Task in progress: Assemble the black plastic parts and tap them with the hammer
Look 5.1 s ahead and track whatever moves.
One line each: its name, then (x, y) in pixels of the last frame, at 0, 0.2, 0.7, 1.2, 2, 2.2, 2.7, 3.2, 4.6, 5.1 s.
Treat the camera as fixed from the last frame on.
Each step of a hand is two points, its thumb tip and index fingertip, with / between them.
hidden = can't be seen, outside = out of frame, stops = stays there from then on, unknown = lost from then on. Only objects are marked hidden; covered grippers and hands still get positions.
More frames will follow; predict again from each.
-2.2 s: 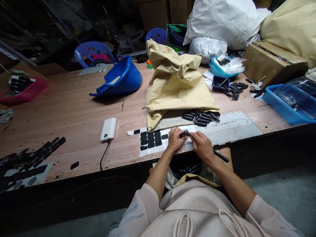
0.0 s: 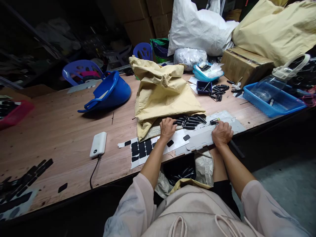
small hammer with black handle: (215, 122) (215, 122) (215, 122) (185, 132) (185, 131) (204, 123) (213, 122) (213, 122) (214, 122) (177, 135)
black plastic part: (178, 122) (178, 123) (176, 139) (176, 138) (176, 138) (176, 138) (176, 140) hidden hidden hidden
left hand: (175, 125)/(177, 122) (176, 125)/(177, 123) (175, 141)/(175, 139) (176, 140)/(176, 138) (177, 140)/(176, 137) (177, 140)/(176, 137) (178, 141)/(177, 139) (187, 167)/(189, 164) (175, 139)/(175, 137) (176, 139)/(176, 137)
right hand: (217, 125)/(217, 122) (217, 125)/(217, 122) (217, 125)/(218, 122) (189, 134)/(185, 131) (188, 135)/(185, 132) (206, 127)/(204, 123) (215, 125)/(216, 122) (215, 125)/(216, 122) (214, 125)/(213, 122) (180, 137)/(176, 135)

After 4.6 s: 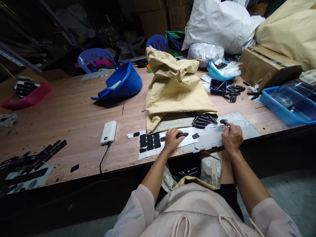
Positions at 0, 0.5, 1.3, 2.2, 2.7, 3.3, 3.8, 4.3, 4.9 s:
small hammer with black handle: (225, 123) (187, 132) (222, 121) (227, 123) stops
black plastic part: (182, 135) (182, 134) (183, 134) (183, 134) (188, 143) hidden hidden hidden hidden
black plastic part: hidden hidden hidden hidden hidden hidden (192, 115) (185, 124) (181, 134)
left hand: (183, 136)/(183, 134) (183, 136)/(184, 134) (184, 136)/(184, 133) (181, 132)/(183, 135) (186, 143)/(187, 145) (191, 118)/(193, 114) (193, 118)/(193, 114) (186, 126)/(186, 124) (181, 137)/(181, 134)
right hand: (225, 127)/(224, 123) (189, 135)/(186, 132) (222, 125)/(221, 120) (229, 127)/(230, 123) (228, 127)/(230, 123) stops

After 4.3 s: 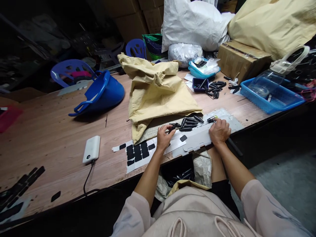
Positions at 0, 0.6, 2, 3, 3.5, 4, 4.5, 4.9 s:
small hammer with black handle: (212, 120) (214, 120) (187, 126) (213, 119) (213, 119) (213, 119) (186, 130) (174, 137)
black plastic part: (172, 128) (170, 138) (173, 139) (178, 155) hidden hidden hidden hidden
black plastic part: hidden (175, 125) (175, 125) (175, 125) (176, 125) (171, 138) stops
left hand: (173, 130)/(173, 127) (170, 141)/(169, 138) (173, 141)/(172, 138) (183, 156)/(182, 151) (174, 127)/(177, 124) (171, 140)/(172, 137) stops
right hand: (214, 123)/(215, 120) (214, 125)/(213, 120) (189, 130)/(187, 126) (215, 123)/(216, 119) (215, 122)/(215, 119) (215, 123)/(216, 119) (189, 133)/(187, 130) (177, 139)/(175, 137)

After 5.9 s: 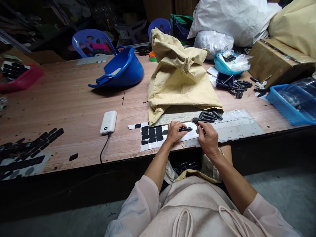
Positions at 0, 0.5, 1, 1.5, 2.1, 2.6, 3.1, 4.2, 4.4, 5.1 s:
small hammer with black handle: (197, 122) (203, 121) (203, 123) (194, 126) (195, 126) (202, 122) (202, 123) (232, 122) stops
black plastic part: hidden hidden hidden hidden hidden hidden hidden (200, 115) (200, 114) (189, 125)
left hand: (186, 132)/(187, 129) (185, 132)/(187, 129) (186, 131)/(187, 128) (186, 130)/(187, 129) (186, 131)/(187, 130) (185, 128)/(187, 129) (187, 131)/(187, 128) (200, 117)/(198, 116) (200, 118)/(199, 117) (190, 127)/(191, 125)
right hand: (198, 127)/(194, 124) (204, 126)/(201, 123) (204, 128)/(201, 125) (197, 130)/(193, 126) (197, 130)/(193, 127) (203, 127)/(199, 124) (204, 127)/(202, 124) (234, 126)/(234, 123) stops

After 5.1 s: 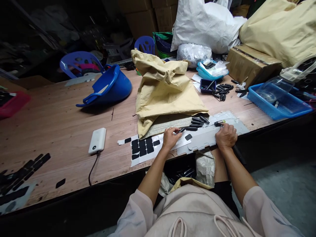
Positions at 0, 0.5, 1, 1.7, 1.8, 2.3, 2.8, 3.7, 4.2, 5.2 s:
small hammer with black handle: (220, 124) (219, 124) (185, 127) (186, 129) (192, 125) (225, 118) (222, 118) (222, 119) (222, 119) (184, 133)
black plastic part: (191, 129) (191, 129) (191, 129) (191, 129) (191, 129) (191, 129) (191, 129) (192, 129) (186, 129) (178, 137)
left hand: (180, 134)/(181, 131) (178, 137)/(179, 134) (180, 137)/(180, 134) (180, 137)/(180, 134) (180, 137)/(180, 134) (180, 138)/(180, 133) (179, 137)/(179, 134) (191, 132)/(192, 129) (186, 132)/(186, 130) (180, 139)/(179, 136)
right hand: (221, 128)/(222, 124) (221, 128)/(221, 124) (187, 132)/(183, 129) (188, 133)/(185, 130) (194, 129)/(191, 126) (227, 122)/(226, 118) (225, 122)/(225, 119) (224, 122)/(224, 120) (224, 123)/(224, 120) (187, 135)/(184, 131)

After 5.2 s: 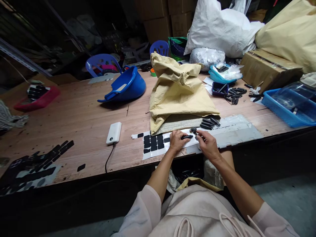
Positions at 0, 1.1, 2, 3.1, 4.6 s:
small hammer with black handle: (195, 132) (233, 123) (232, 123) (208, 128) (233, 124)
black plastic part: (206, 127) (206, 127) (205, 128) (186, 136) (186, 137)
left hand: (189, 139)/(188, 136) (189, 138)/(189, 136) (202, 130)/(204, 126) (185, 139)/(186, 135) (186, 139)/(187, 136)
right hand: (198, 135)/(195, 131) (237, 127)/(236, 123) (234, 127)/(234, 124) (211, 132)/(208, 127) (236, 128)/(235, 124)

